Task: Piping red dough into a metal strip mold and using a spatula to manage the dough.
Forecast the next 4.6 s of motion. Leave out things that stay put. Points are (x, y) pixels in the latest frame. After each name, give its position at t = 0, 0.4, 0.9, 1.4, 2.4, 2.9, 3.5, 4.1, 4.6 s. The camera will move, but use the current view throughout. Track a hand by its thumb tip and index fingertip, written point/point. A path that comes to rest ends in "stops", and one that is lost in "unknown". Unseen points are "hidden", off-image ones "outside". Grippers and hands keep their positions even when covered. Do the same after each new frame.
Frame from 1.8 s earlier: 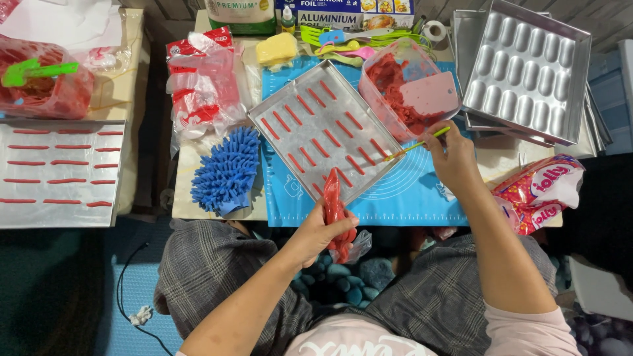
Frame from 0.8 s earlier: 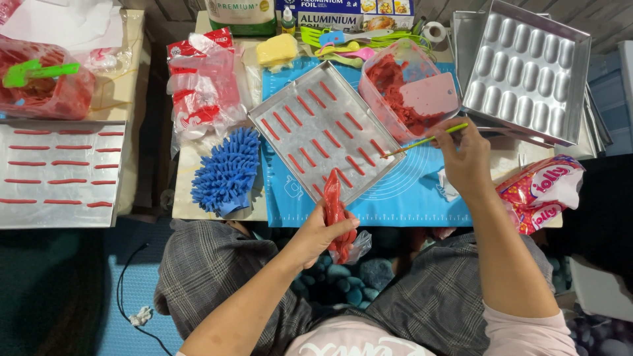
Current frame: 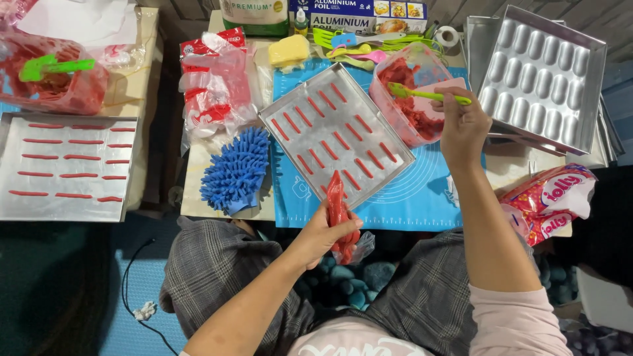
piping bag of red dough: (338, 211) (336, 211) (338, 213) (328, 208) (292, 213) (286, 209) (270, 210) (261, 212) (260, 210)
yellow-green spatula: (427, 95) (422, 97) (497, 99) (457, 126) (521, 144) stops
metal mold tray with red dough strips: (336, 136) (336, 136) (336, 136) (336, 136) (340, 148) (337, 158) (331, 155) (311, 146) (318, 147)
empty metal strip mold tray: (541, 79) (541, 79) (541, 79) (541, 79) (541, 79) (541, 79) (541, 79) (546, 84) (556, 88)
left hand: (361, 223)/(347, 208) (356, 224)/(343, 209) (356, 228)/(349, 212) (349, 220)/(334, 205) (303, 195)/(295, 195) (296, 188)/(284, 194) (285, 189)/(271, 188) (261, 190)/(260, 186) (260, 189)/(260, 185)
right hand: (448, 93)/(438, 91) (448, 95)/(437, 94) (534, 92)/(531, 89) (480, 129)/(483, 120) (394, 175)/(391, 183) (396, 184)/(396, 188) (429, 178)/(427, 194) (566, 137)/(553, 142) (574, 144)/(567, 142)

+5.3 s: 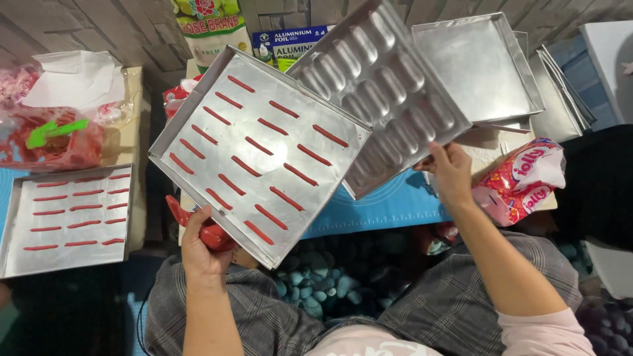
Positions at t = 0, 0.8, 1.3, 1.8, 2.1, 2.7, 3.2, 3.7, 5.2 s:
piping bag of red dough: (211, 234) (223, 239) (262, 222) (282, 209) (281, 210) (274, 207) (278, 207) (307, 172) (290, 161)
metal mold tray with red dough strips: (259, 153) (279, 166) (303, 157) (323, 135) (452, 58) (490, 70) (483, 72) stops
empty metal strip mold tray: (384, 97) (383, 178) (355, 177) (307, 175) stops
left hand: (207, 208)/(204, 207) (224, 213)/(220, 210) (266, 196)/(255, 204) (278, 185)/(273, 192) (276, 196)/(268, 193) (272, 196)/(268, 191) (273, 197)/(266, 188) (323, 165)/(305, 152) (317, 162)/(326, 185)
right hand: (434, 142)/(432, 146) (381, 184)/(377, 192) (382, 188)/(374, 177) (412, 154)/(403, 155) (540, 91)/(527, 87) (554, 96)/(544, 98) (547, 102)/(546, 104) (371, 161)/(360, 162) (329, 202)/(342, 218)

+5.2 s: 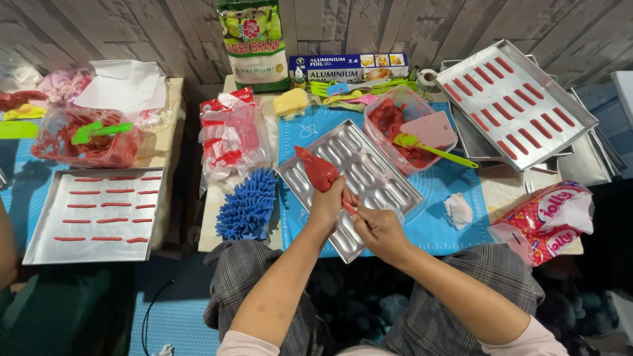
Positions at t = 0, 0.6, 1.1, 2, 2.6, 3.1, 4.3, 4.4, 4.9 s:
piping bag of red dough: (319, 173) (317, 166) (347, 178) (342, 190) (353, 184) (336, 185) (332, 174) (334, 172) (342, 176)
crumpled white tissue: (458, 210) (458, 210) (458, 210) (458, 210) (458, 210) (458, 210) (448, 206) (448, 211) (375, 195)
left hand: (345, 176)/(351, 199) (341, 166)/(339, 192) (364, 184)/(363, 185) (358, 181)/(354, 189) (396, 219)/(394, 195) (366, 183)/(366, 197) (316, 159)/(337, 157) (316, 159)/(338, 157) (325, 164)/(351, 163)
right hand: (354, 215)/(366, 233) (355, 219)/(367, 239) (363, 225)/(359, 220) (352, 221)/(364, 235) (374, 200)/(363, 207) (356, 211)/(360, 232) (441, 207)/(452, 193) (446, 207)/(450, 197) (381, 205)/(383, 189)

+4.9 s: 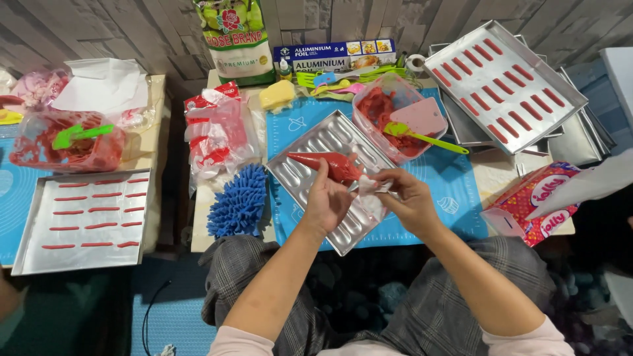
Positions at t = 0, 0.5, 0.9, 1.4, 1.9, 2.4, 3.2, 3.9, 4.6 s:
piping bag of red dough: (336, 167) (332, 167) (319, 157) (324, 162) (315, 158) (328, 160) (321, 159) (321, 157) (349, 168)
crumpled white tissue: (370, 185) (335, 198) (348, 211) (320, 207) (324, 239) (354, 185) (349, 203) (362, 234) (345, 196)
left hand: (318, 156)/(344, 154) (309, 157)/(344, 152) (298, 147)/(324, 139) (301, 152)/(326, 145) (295, 149)/(316, 142) (286, 156)/(318, 144) (275, 154)/(311, 141) (274, 148)/(313, 139) (330, 178)/(374, 187)
right hand: (376, 195)/(378, 178) (348, 201)/(339, 203) (359, 215)/(347, 217) (338, 213)/(323, 212) (333, 241)/(325, 241) (370, 188)/(366, 184) (366, 207)/(358, 205) (358, 223)/(351, 230) (338, 208)/(344, 190)

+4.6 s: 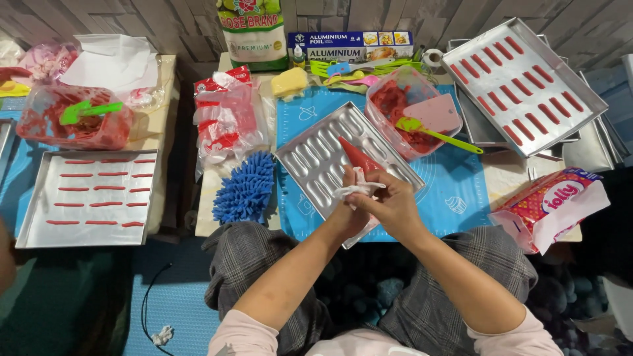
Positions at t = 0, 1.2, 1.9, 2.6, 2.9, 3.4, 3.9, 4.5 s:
piping bag of red dough: (361, 161) (359, 162) (350, 156) (303, 144) (312, 149) stops
crumpled white tissue: (358, 188) (364, 216) (353, 216) (395, 155) (385, 147) (348, 180) (367, 206) (336, 257)
left hand: (341, 170)/(385, 182) (315, 151)/(362, 142) (308, 147)/(344, 137) (317, 145)/(297, 145) (296, 132)/(346, 127) (310, 151)/(368, 145) (302, 145)/(366, 131) (313, 144)/(370, 133)
right hand: (348, 201)/(355, 183) (363, 211)/(360, 214) (355, 216)/(358, 218) (400, 158)/(396, 156) (387, 155)/(391, 144) (358, 189)/(344, 188) (386, 211)/(376, 207) (343, 255)/(336, 260)

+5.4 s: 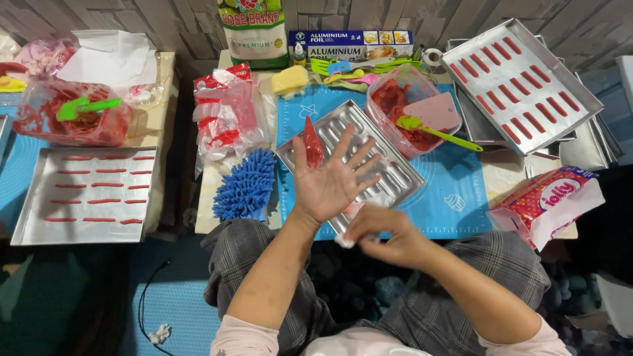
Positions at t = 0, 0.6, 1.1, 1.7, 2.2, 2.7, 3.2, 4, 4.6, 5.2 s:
crumpled white tissue: (345, 240) (358, 192) (389, 174) (379, 174) (398, 180) (387, 187) (454, 166) (412, 198) (448, 169) (467, 174)
left hand: (290, 139)/(352, 123) (300, 147)/(360, 131) (375, 173)/(370, 154) (381, 179)/(369, 167) (387, 192)/(381, 181) (381, 184)/(376, 176) (359, 195)/(357, 184) (345, 190)/(342, 180) (328, 186)/(323, 179) (324, 174)/(319, 168)
right hand: (356, 241)/(351, 241) (365, 202)/(355, 199) (391, 178)/(397, 167) (397, 182)/(414, 163) (409, 166)/(410, 172) (384, 192)/(387, 180) (456, 169)/(458, 162) (405, 204)/(415, 202) (448, 173)/(453, 171) (470, 180)/(475, 177)

